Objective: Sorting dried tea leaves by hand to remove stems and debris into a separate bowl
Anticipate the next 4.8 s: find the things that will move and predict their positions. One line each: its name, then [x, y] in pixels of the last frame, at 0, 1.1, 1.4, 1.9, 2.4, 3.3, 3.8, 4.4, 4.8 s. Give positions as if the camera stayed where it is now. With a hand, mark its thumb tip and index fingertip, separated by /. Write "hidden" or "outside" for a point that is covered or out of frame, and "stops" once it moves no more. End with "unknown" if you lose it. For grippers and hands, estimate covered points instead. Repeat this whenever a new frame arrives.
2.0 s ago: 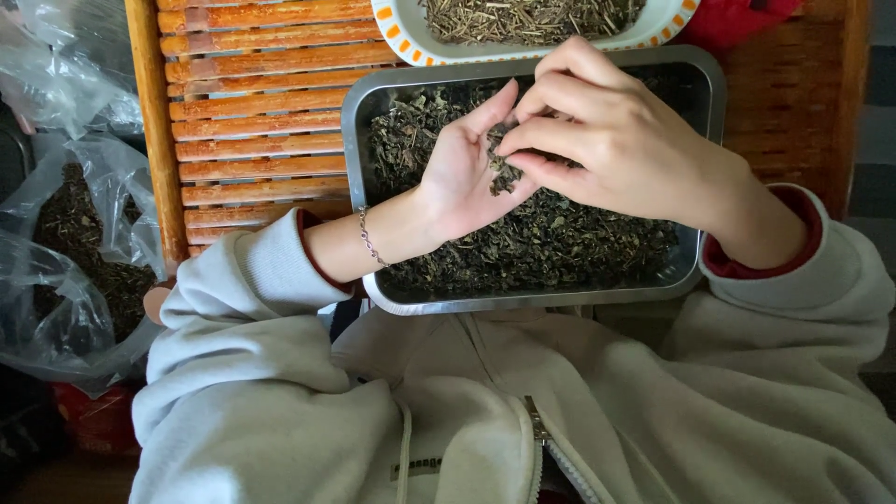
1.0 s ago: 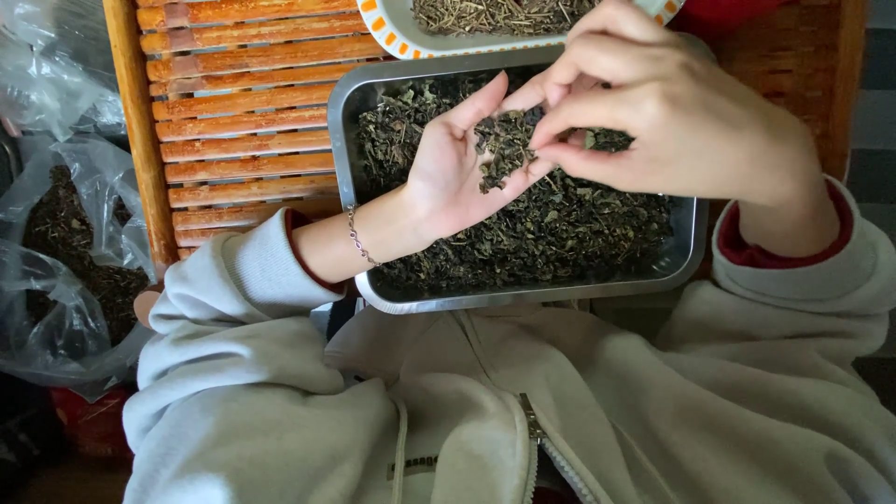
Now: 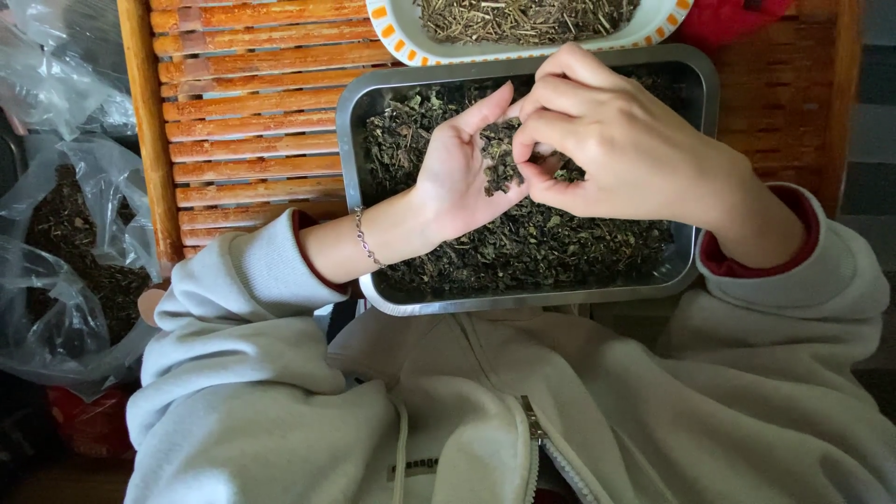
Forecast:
handful of dried tea leaves: [501, 155] [512, 148] [505, 160] [515, 158] [516, 162] [511, 167] [534, 182] [557, 196] [532, 219]
left hand: [508, 88]/[535, 114] [503, 84]/[573, 85] [505, 92]/[562, 101] [513, 86]/[578, 111] [505, 78]/[587, 99] [511, 85]/[532, 90] [546, 92]/[582, 94] [597, 124]/[615, 124] [567, 144]/[581, 160]
right hand: [519, 158]/[532, 158] [552, 102]/[544, 111] [515, 138]/[520, 128] [517, 103]/[526, 94] [505, 121]/[511, 116] [520, 138]/[517, 134] [532, 151]/[554, 156] [568, 146]/[594, 157] [580, 173]/[603, 179]

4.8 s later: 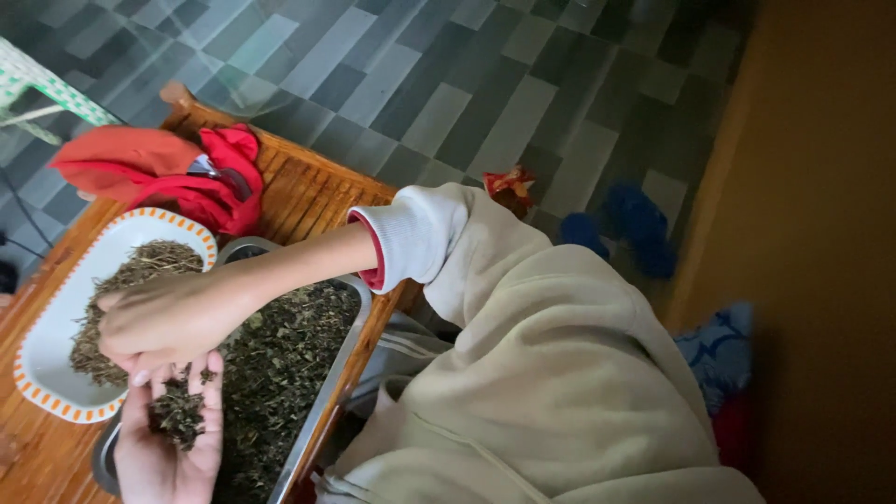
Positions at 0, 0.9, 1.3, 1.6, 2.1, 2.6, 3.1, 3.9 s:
handful of dried tea leaves: [176, 412] [182, 401] [200, 421] [208, 431] [205, 410] [216, 417] [219, 419] [192, 400]
left hand: [138, 375]/[145, 374] [158, 372]/[169, 355] [179, 390]/[190, 382] [183, 400]/[195, 392] [189, 390]/[201, 375] [201, 398]/[226, 378] [200, 396]/[230, 377] [169, 371]/[196, 346]
right hand: [141, 381]/[164, 365] [174, 376]/[175, 356] [167, 368]/[178, 359] [169, 370]/[173, 360] [120, 346]/[121, 322] [102, 307]/[125, 298] [125, 311]/[128, 291] [132, 328]/[150, 327]

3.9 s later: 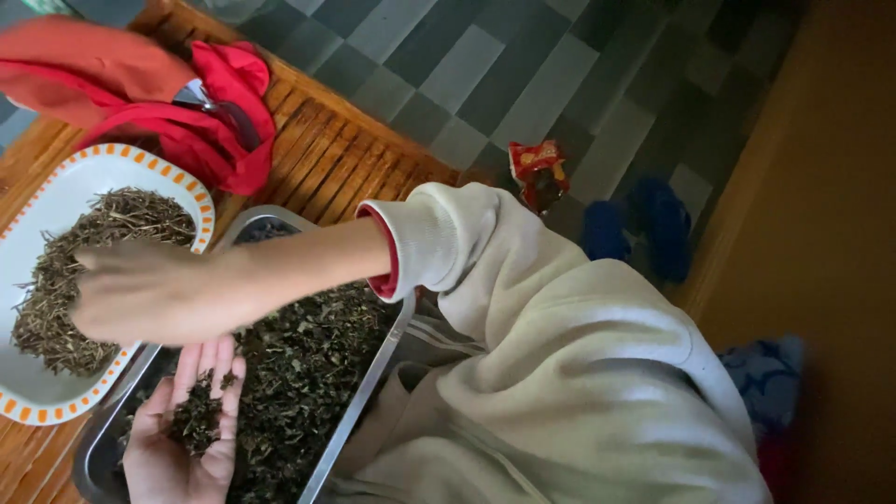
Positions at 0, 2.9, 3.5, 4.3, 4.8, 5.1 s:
handful of dried tea leaves: [197, 416] hidden [178, 446] [177, 452] hidden hidden
left hand: [168, 381]/[198, 343] [202, 503]/[194, 496] [154, 412]/[165, 386] [154, 431]/[166, 398] [163, 443]/[169, 406] [159, 443]/[168, 404]
right hand: [112, 318]/[136, 316] [191, 427]/[200, 441] [167, 402]/[179, 411] [144, 399]/[151, 400] [155, 434]/[146, 428] [137, 428]/[144, 416]

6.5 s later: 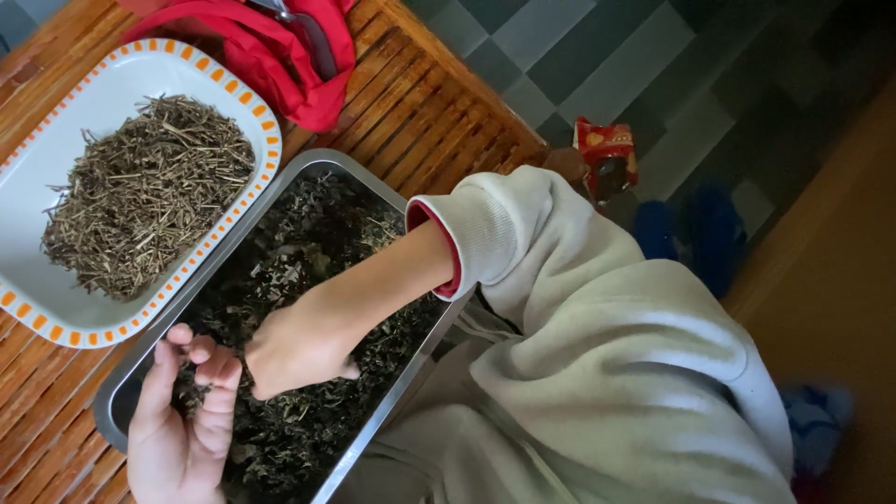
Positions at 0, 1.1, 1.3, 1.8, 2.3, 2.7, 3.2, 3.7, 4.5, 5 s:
handful of dried tea leaves: [190, 391] [184, 378] [202, 368] [200, 367] [224, 358] [223, 354] [207, 352] [205, 353] [205, 352] [192, 363]
left hand: [162, 351]/[183, 337] [139, 350]/[187, 320] [162, 345]/[198, 315] [165, 351]/[193, 320] [198, 337]/[224, 308] [193, 337]/[217, 306] [177, 349]/[206, 300] [196, 349]/[214, 305] [184, 346]/[204, 303] [155, 356]/[193, 300]
right hand: [353, 376]/[298, 381] [176, 376]/[139, 381] [183, 371]/[135, 382] [167, 362]/[150, 369] [221, 370]/[212, 366] [224, 363]/[215, 357] [202, 313]/[197, 313] [199, 330]/[201, 323] [171, 268]/[168, 270] unknown

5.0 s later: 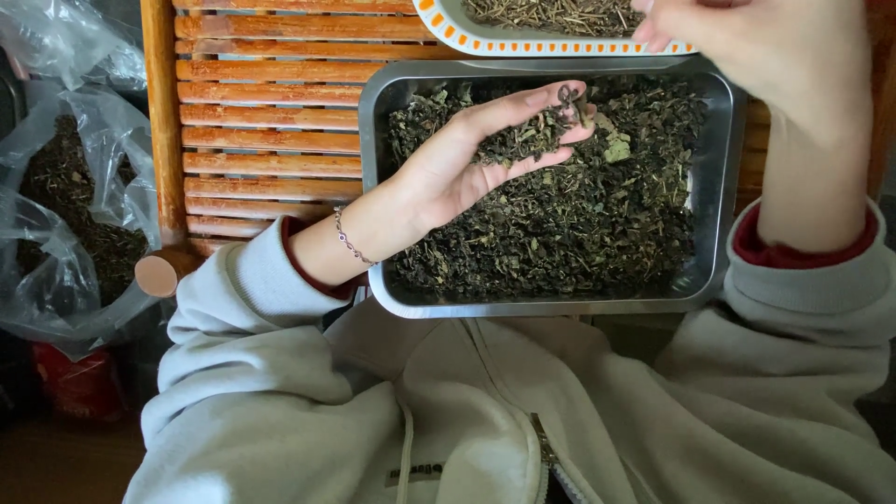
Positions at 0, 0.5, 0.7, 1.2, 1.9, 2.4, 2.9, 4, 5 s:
handful of dried tea leaves: [529, 134] [527, 133] [509, 140] [503, 141] [501, 140] [522, 145] [535, 143] stops
left hand: [543, 101]/[581, 87] [527, 89]/[563, 89] [524, 88]/[556, 94] [519, 90]/[550, 94] [520, 93]/[545, 91] [536, 108]/[557, 91] [546, 95]/[579, 104] [540, 86]/[602, 96] [546, 117]/[569, 103]

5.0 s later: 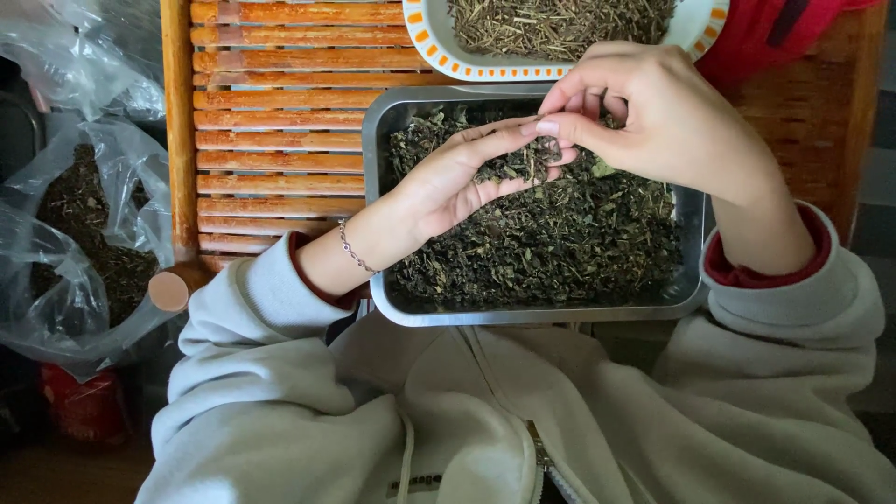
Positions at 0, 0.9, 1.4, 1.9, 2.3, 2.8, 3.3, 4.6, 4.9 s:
handful of dried tea leaves: [519, 162] [527, 184] [530, 177] [523, 169] [521, 172] [524, 171] [518, 146] [524, 164] [532, 159]
left hand: [530, 134]/[553, 121] [547, 161]/[568, 156] [543, 148]/[580, 141] [520, 113]/[581, 132] [505, 138]/[524, 142] [514, 135]/[558, 143] [515, 103]/[570, 95] [533, 149]/[581, 121] [531, 171]/[576, 116]
right hand: [546, 127]/[546, 120] [543, 144]/[546, 148] [572, 96]/[572, 100] [582, 66]/[573, 72] [525, 135]/[520, 119] [541, 118]/[545, 125] [599, 81]/[665, 121] unknown

